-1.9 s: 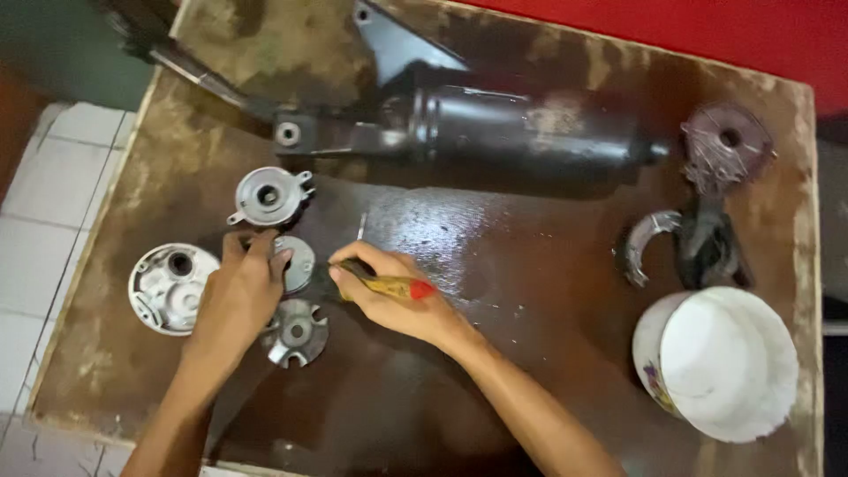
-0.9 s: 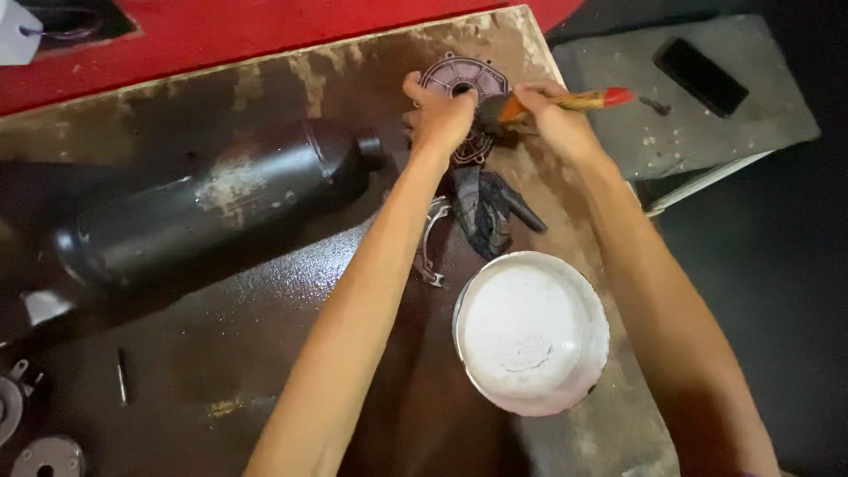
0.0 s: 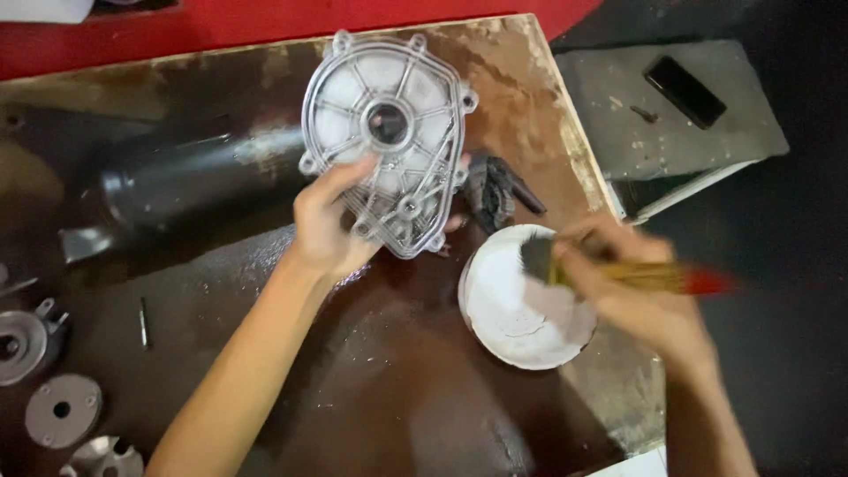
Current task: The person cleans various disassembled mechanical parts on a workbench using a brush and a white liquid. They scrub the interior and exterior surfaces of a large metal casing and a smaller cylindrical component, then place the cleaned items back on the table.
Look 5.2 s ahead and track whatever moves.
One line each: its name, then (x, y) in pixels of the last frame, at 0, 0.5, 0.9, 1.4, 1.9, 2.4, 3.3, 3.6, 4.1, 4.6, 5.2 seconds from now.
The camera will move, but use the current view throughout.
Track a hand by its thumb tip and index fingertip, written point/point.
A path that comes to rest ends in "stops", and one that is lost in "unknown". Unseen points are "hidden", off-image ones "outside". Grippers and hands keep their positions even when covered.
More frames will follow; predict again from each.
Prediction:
yellow paintbrush with red tip: (625, 274) (500, 303) (362, 317) (386, 311) (393, 299) (392, 301) (379, 293) (366, 292) (360, 288) (338, 308) (349, 279)
ribbed silver gearbox cover: (387, 143) (269, 284) (270, 289) (266, 288) (272, 288) (265, 285) (263, 292) (264, 293) (259, 293) (284, 299) (287, 309)
left hand: (364, 155)/(428, 123) (195, 273)/(300, 241) (194, 283)/(264, 255) (196, 282)/(266, 252) (204, 281)/(272, 254) (195, 281)/(267, 254) (187, 277)/(285, 253) (186, 277)/(287, 247) (186, 278)/(283, 253) (211, 281)/(297, 256) (220, 282)/(317, 268)
right hand: (567, 250)/(564, 238) (442, 263)/(450, 252) (318, 296)/(314, 293) (351, 285)/(348, 287) (347, 282)/(346, 285) (352, 301)/(345, 300) (340, 269)/(340, 267) (323, 272)/(323, 268) (311, 273)/(312, 267) (291, 291)/(289, 284) (295, 274)/(294, 266)

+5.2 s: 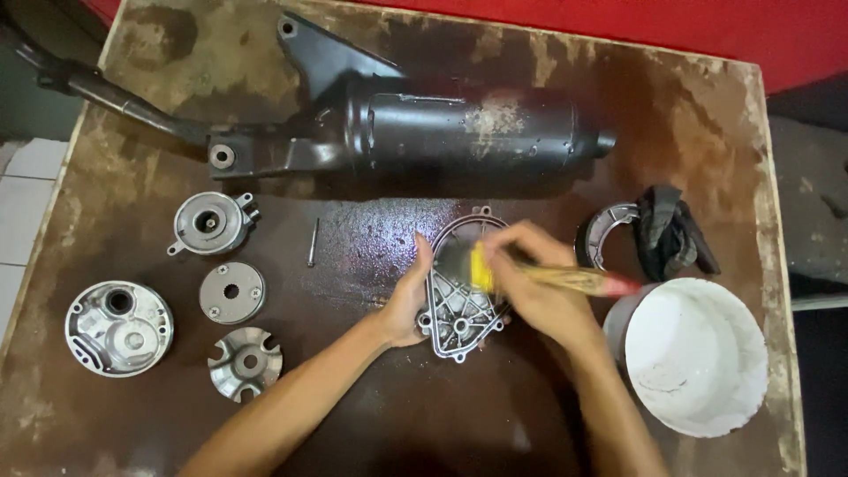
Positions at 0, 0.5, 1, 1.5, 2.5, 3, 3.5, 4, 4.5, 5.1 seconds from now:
yellow paintbrush with red tip: (537, 274) (540, 268) (528, 279) (548, 279) (567, 273) (558, 281) (563, 283) (554, 288) (547, 282) (550, 276)
ribbed silver gearbox cover: (469, 281) (466, 275) (444, 247) (438, 247) (452, 264) (449, 262) (455, 265) (461, 271) (473, 292) (473, 292)
left hand: (414, 234)/(489, 251) (409, 231)/(489, 251) (372, 218)/(447, 211) (366, 222)/(441, 213) (387, 228)/(465, 231) (380, 228)/(461, 228) (388, 231)/(454, 233) (396, 235)/(470, 234) (415, 242)/(496, 259) (415, 242)/(493, 256)
right hand: (485, 251)/(483, 243) (483, 250)/(481, 242) (468, 264)/(466, 258) (486, 271)/(482, 270) (507, 250)/(504, 247) (496, 263)/(492, 258) (506, 262)/(501, 256) (493, 270)/(487, 269) (487, 259)/(487, 256) (495, 249)/(492, 240)

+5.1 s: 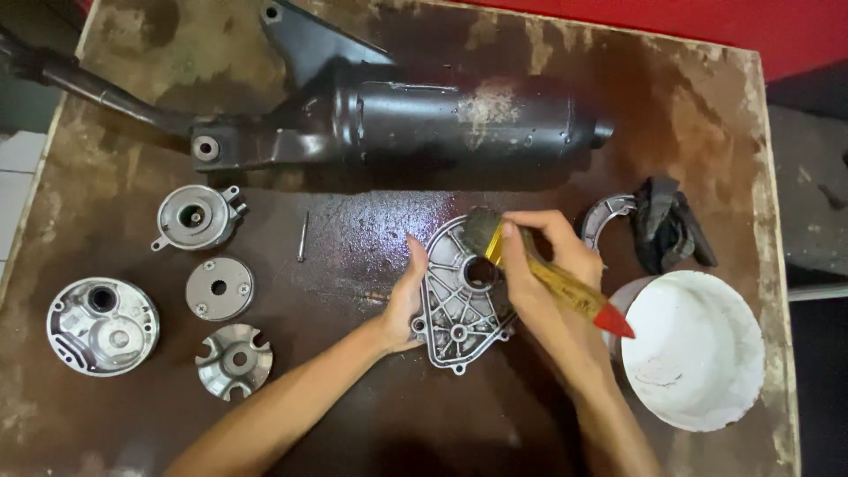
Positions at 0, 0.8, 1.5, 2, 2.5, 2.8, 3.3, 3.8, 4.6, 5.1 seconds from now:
ribbed silver gearbox cover: (468, 289) (460, 272) (437, 250) (428, 238) (430, 245) (439, 253) (439, 252) (437, 245) (445, 260) (450, 263)
left hand: (408, 238)/(488, 252) (397, 238)/(469, 277) (363, 223)/(446, 216) (355, 216)/(434, 200) (359, 221)/(439, 214) (370, 228)/(440, 231) (369, 225)/(446, 218) (367, 221)/(445, 213) (379, 222)/(458, 225) (388, 223)/(468, 233)
right hand: (489, 245)/(486, 236) (488, 259)/(484, 250) (490, 256)/(490, 251) (480, 267)/(480, 265) (486, 254)/(484, 252) (498, 256)/(495, 252) (497, 258)/(494, 257) (485, 257)/(486, 258) (500, 255)/(496, 253) (487, 264)/(486, 255)

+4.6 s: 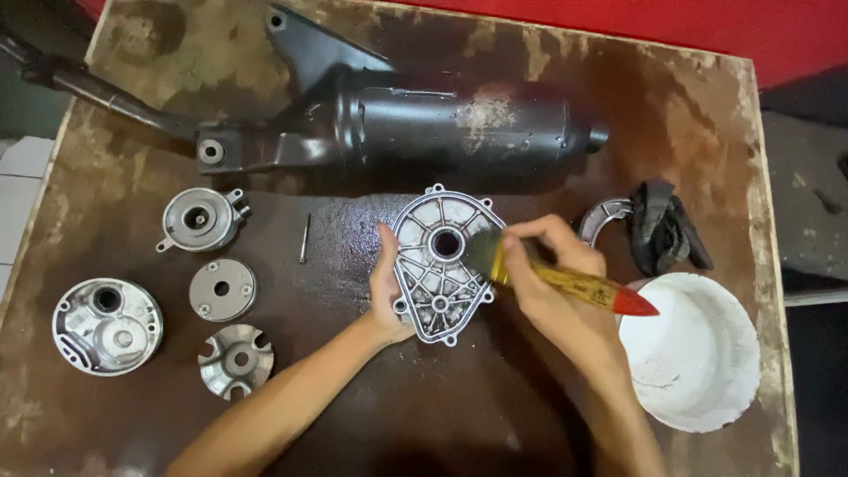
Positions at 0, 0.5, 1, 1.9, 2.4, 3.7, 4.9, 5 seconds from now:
yellow paintbrush with red tip: (556, 278) (541, 287) (531, 280) (520, 294) (537, 293) (547, 286) (514, 318) (522, 293)
ribbed silver gearbox cover: (444, 261) (449, 264) (464, 287) (461, 280) (447, 267) (445, 261) (464, 287) (460, 283)
left hand: (380, 224)/(457, 227) (389, 225)/(467, 235) (406, 240)/(479, 258) (400, 237)/(479, 250) (380, 227)/(461, 226) (379, 224)/(461, 220) (407, 234)/(486, 255) (406, 227)/(484, 255)
right hand: (498, 256)/(494, 253) (486, 264)/(484, 256) (478, 253)/(478, 243) (479, 263)/(478, 253) (485, 270)/(483, 267) (483, 280)/(481, 279) (462, 301)/(455, 297) (460, 285)/(455, 280)

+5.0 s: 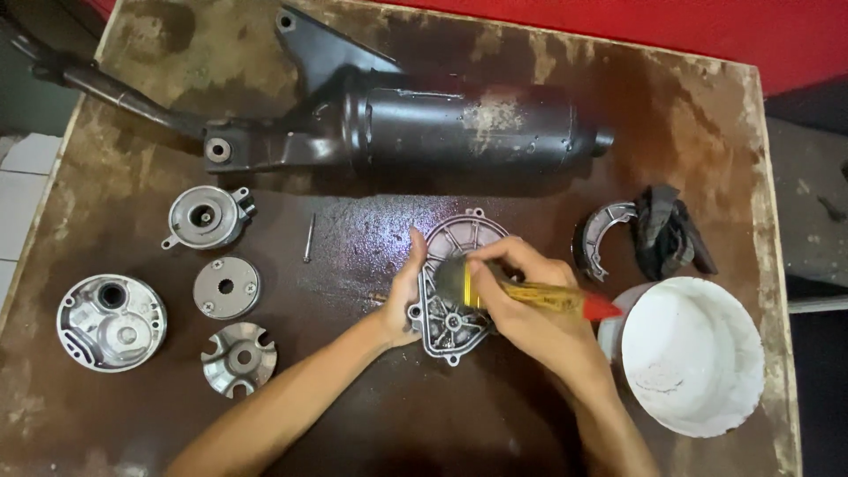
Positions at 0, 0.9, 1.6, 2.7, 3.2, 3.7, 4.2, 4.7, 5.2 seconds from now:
yellow paintbrush with red tip: (525, 294) (513, 306) (528, 282) (531, 286) (550, 304) (548, 313) stops
ribbed silver gearbox cover: (462, 284) (463, 284) (466, 285) (457, 271) (447, 258) stops
left hand: (408, 228)/(486, 256) (407, 236)/(494, 287) (412, 237)/(474, 266) (404, 234)/(475, 244) (391, 228)/(447, 223) (392, 227)/(448, 240) (388, 227)/(442, 227) (391, 232)/(436, 228) (384, 227)/(435, 224)
right hand: (462, 286)/(457, 280) (466, 283)/(463, 275) (470, 263)/(468, 246) (483, 258)/(478, 245) (521, 273)/(515, 267) (526, 283)/(522, 278) (522, 279)/(517, 273) (527, 284)/(521, 278) (527, 290)/(518, 284)

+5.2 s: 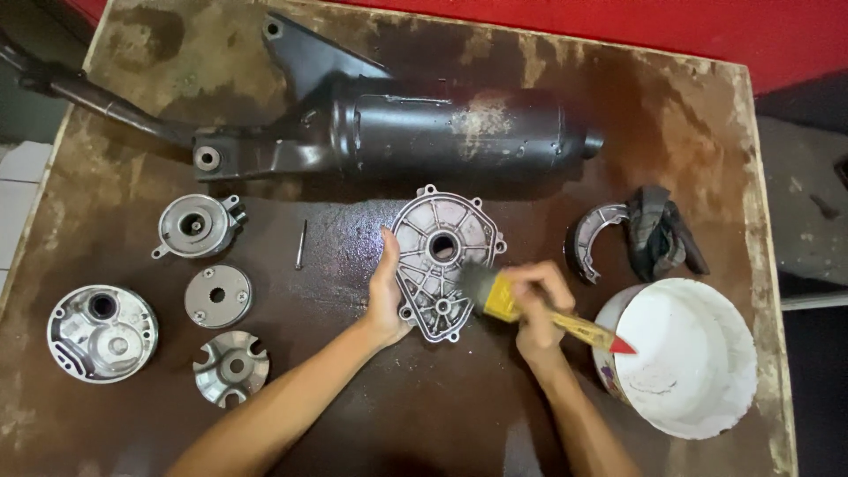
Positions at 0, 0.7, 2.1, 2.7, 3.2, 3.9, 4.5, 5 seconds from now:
yellow paintbrush with red tip: (543, 313) (544, 306) (551, 304) (547, 297) (549, 298) (539, 313) (547, 291) (549, 293)
right hand: (524, 291)/(515, 285) (524, 285)/(514, 278) (516, 280)/(511, 279) (522, 273)/(519, 270) (520, 274)/(516, 269) (510, 287)/(506, 287) (521, 267)/(518, 265) (518, 270)/(515, 268)

